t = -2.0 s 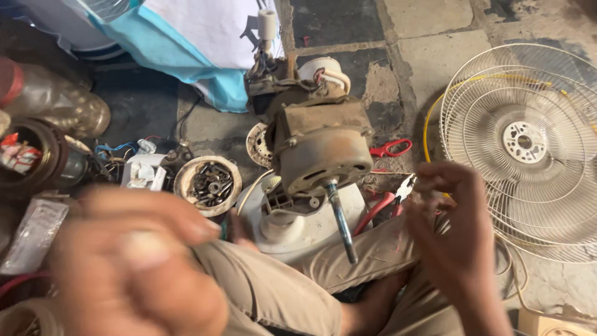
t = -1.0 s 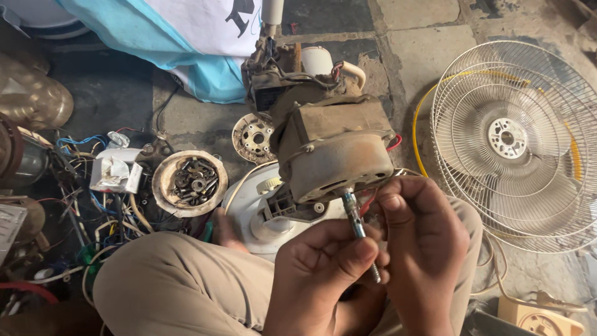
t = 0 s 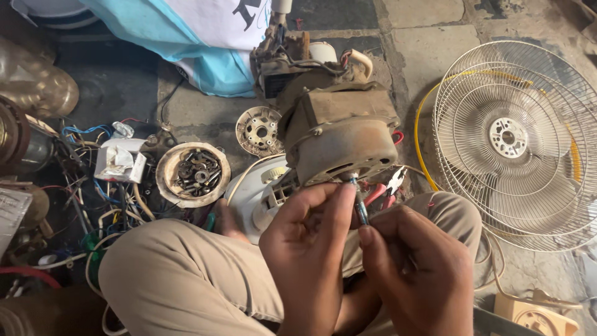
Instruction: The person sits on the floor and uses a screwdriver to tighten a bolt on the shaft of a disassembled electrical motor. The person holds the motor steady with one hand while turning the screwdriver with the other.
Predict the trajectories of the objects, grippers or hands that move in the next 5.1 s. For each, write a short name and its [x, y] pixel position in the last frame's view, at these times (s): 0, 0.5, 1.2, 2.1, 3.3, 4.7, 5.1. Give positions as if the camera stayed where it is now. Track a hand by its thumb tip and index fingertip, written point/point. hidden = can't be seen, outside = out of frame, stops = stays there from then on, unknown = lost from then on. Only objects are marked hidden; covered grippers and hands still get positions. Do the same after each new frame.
left hand: [345, 192]/[347, 189] [334, 196]/[341, 199] [303, 189]/[297, 183] [345, 207]/[343, 208] [367, 238]/[384, 209] [383, 233]/[367, 246] [353, 219]/[356, 210]
right hand: [366, 236]/[372, 236] [388, 224]/[360, 217] [389, 218]/[385, 262] [366, 242]/[358, 249] [406, 191]/[401, 199] [448, 215]/[455, 212] [410, 220]/[413, 211]

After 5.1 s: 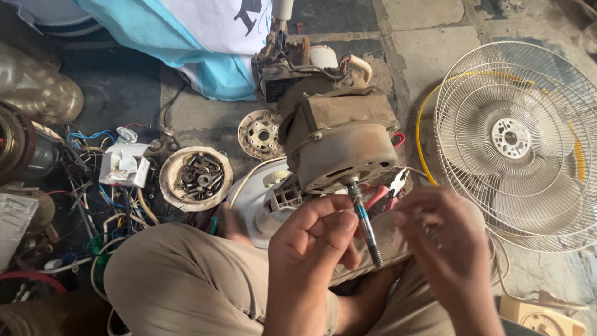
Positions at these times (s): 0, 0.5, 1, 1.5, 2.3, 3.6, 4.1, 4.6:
fan motor with shaft: [340, 136] [332, 142] [341, 139] [372, 139] [354, 152] [325, 146] [333, 144] [350, 140]
left hand: [348, 223]/[352, 214] [345, 222]/[347, 225] [307, 225]/[311, 225] [321, 233]/[326, 229] [324, 248]/[335, 230] [396, 214]/[406, 217] [415, 228]/[427, 234] [431, 249]/[447, 261]
right hand: [405, 221]/[408, 213] [383, 216]/[386, 196] [372, 194]/[379, 186] [428, 218]/[426, 200] [382, 205]/[384, 201] [362, 201]/[364, 205] [360, 204]/[354, 205] [403, 195]/[392, 190]

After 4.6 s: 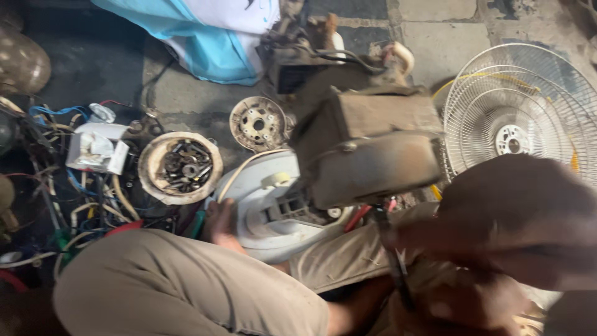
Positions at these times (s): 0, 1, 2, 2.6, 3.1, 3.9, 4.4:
fan motor with shaft: [368, 142] [362, 142] [362, 142] [362, 142] [362, 142] [362, 142] [342, 139]
left hand: [453, 276]/[468, 291] [332, 261]/[338, 267] [338, 238]/[336, 236] [356, 245]/[333, 213] [301, 238]/[307, 222] [352, 247]/[350, 211] [335, 223]/[345, 218]
right hand: [434, 220]/[419, 211] [360, 310]/[370, 298] [363, 258]/[359, 225] [408, 219]/[395, 219] [412, 273]/[400, 275] [403, 204]/[426, 172] [379, 233]/[361, 204]

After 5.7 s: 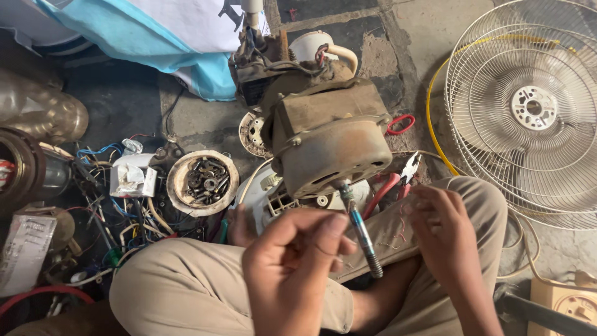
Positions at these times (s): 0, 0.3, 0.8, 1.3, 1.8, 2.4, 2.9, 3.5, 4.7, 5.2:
left hand: [340, 219]/[341, 221] [339, 206]/[334, 212] [311, 223]/[312, 211] [348, 220]/[345, 214] [348, 239]/[341, 219] [331, 231]/[334, 228] [359, 254]/[352, 231] [288, 236]/[299, 239] [297, 251]/[291, 252] [321, 249]/[320, 223]
right hand: [411, 213]/[417, 191] [408, 217]/[409, 200] [367, 205]/[369, 195] [364, 248]/[361, 230] [388, 195]/[385, 196] [376, 249]/[366, 247] [431, 199]/[422, 194] [339, 246]/[334, 240] [389, 195]/[393, 187] [510, 207]/[489, 231]

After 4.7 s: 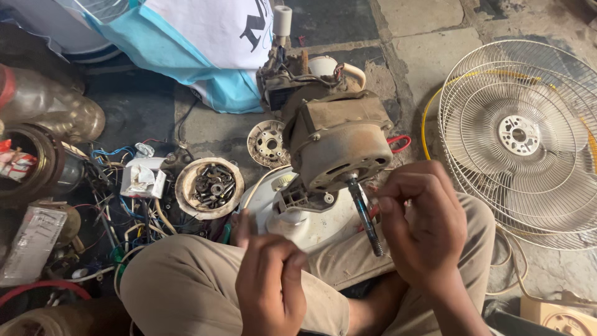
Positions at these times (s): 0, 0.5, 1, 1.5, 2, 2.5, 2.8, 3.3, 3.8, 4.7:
fan motor with shaft: [338, 136] [338, 136] [338, 136] [338, 136] [338, 136] [338, 136] [338, 136] [356, 133] [353, 137] [332, 140]
left hand: [299, 248]/[294, 249] [323, 246]/[323, 221] [340, 205]/[341, 185] [336, 209]/[336, 203] [336, 218]/[334, 204] [336, 222]/[340, 212] [319, 224]/[321, 215] [334, 220]/[346, 215] [373, 225]/[376, 238] [354, 211]/[368, 207]
right hand: [385, 198]/[388, 190] [487, 206]/[471, 227] [405, 235]/[398, 243] [345, 209]/[335, 199] [383, 189]/[374, 195] [384, 193]/[381, 177] [368, 189]/[367, 189] [393, 222]/[399, 215] [388, 307]/[391, 298] [364, 199]/[366, 196]

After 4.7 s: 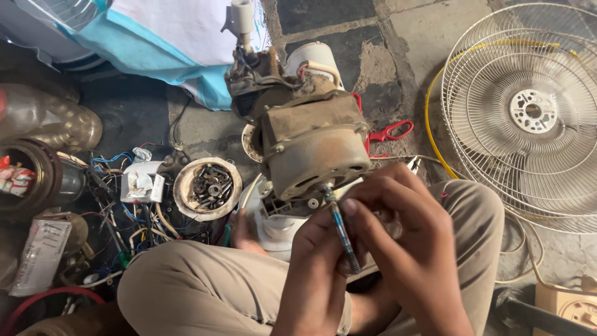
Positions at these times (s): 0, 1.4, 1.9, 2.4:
fan motor with shaft: [313, 142] [336, 143] [339, 144] [332, 141]
left hand: [344, 217]/[359, 213] [315, 226]/[316, 232] [283, 224]/[281, 228] [242, 220]/[243, 227]
right hand: [348, 208]/[351, 204] [402, 261]/[387, 268] [411, 251]/[386, 308] [415, 253]/[392, 322]

